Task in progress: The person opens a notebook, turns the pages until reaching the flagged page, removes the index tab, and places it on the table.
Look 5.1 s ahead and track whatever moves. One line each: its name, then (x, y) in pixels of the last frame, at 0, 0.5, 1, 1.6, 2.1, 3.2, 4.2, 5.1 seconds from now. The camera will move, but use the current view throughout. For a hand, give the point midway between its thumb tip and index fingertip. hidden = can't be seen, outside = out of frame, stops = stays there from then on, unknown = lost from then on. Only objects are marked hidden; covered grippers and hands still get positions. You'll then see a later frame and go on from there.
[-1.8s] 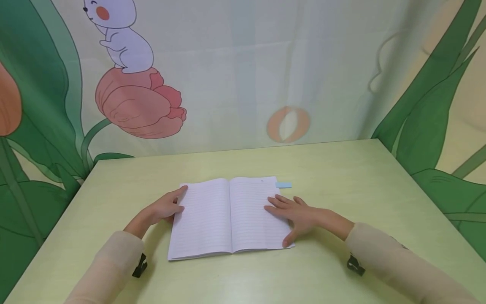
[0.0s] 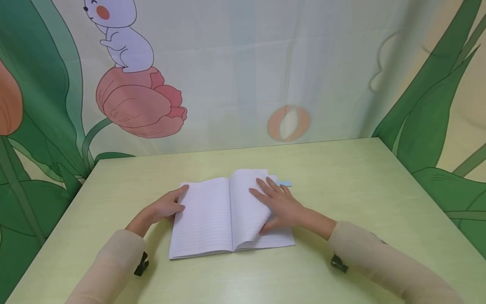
right hand: (255, 206) (227, 211) (210, 228) (225, 223) (252, 214) (269, 217) (261, 214) (219, 213)

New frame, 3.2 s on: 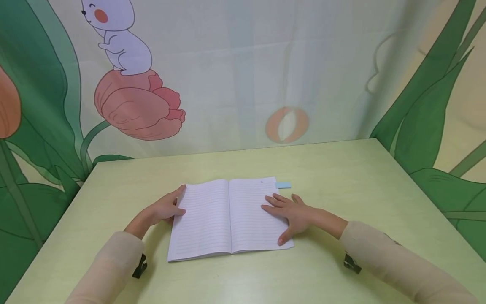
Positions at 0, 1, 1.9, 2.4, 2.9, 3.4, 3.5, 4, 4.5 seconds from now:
right hand: (267, 218) (260, 216) (218, 215) (202, 237) (218, 216) (251, 190) (256, 187) (272, 182) (281, 187)

